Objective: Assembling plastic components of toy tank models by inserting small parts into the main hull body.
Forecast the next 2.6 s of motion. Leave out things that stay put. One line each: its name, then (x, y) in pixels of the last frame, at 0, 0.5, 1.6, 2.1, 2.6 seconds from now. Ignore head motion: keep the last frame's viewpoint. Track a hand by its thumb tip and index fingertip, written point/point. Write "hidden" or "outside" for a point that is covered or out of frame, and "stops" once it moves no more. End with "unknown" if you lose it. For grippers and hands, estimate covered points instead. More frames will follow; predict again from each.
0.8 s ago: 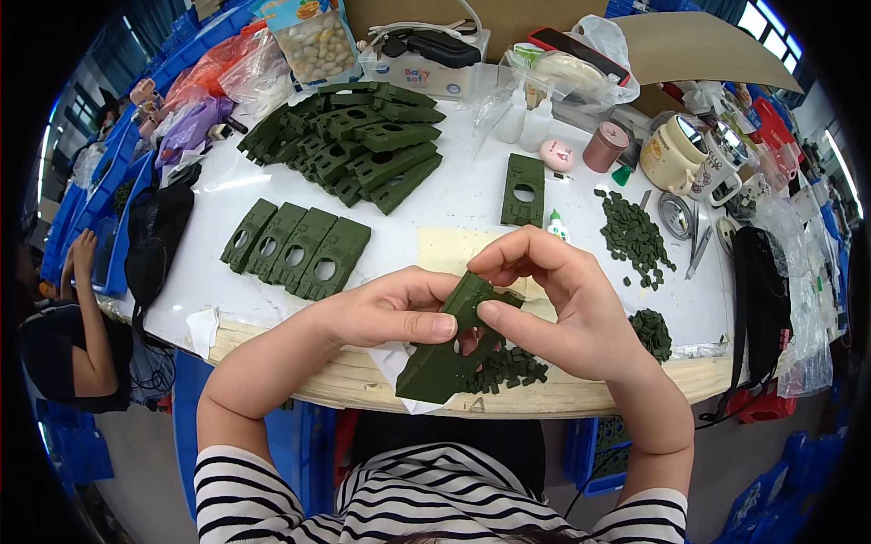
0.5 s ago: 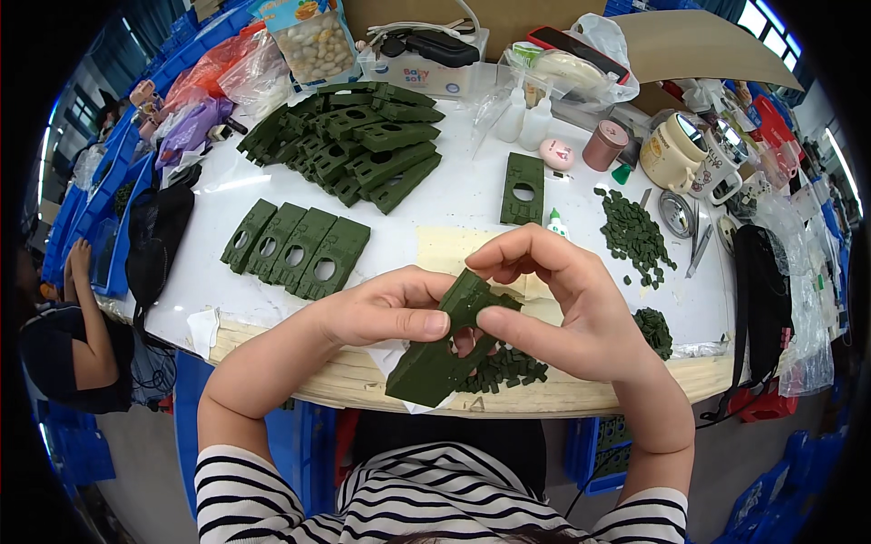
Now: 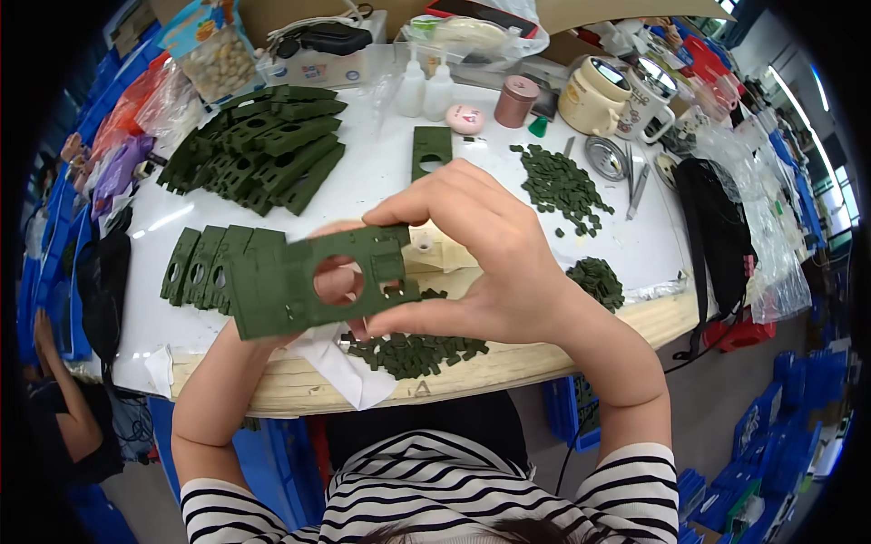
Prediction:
green plastic tank hull: (321, 280) (306, 243) (320, 238) (324, 221) (328, 211)
left hand: (349, 263)/(392, 232) (312, 279)/(344, 191) (335, 268)/(365, 188) (342, 241)/(367, 183) (345, 231)/(357, 168)
right hand: (385, 326)/(383, 222) (555, 236)/(565, 219) (573, 273)/(569, 264) (548, 277)/(554, 269) (556, 230)/(547, 215)

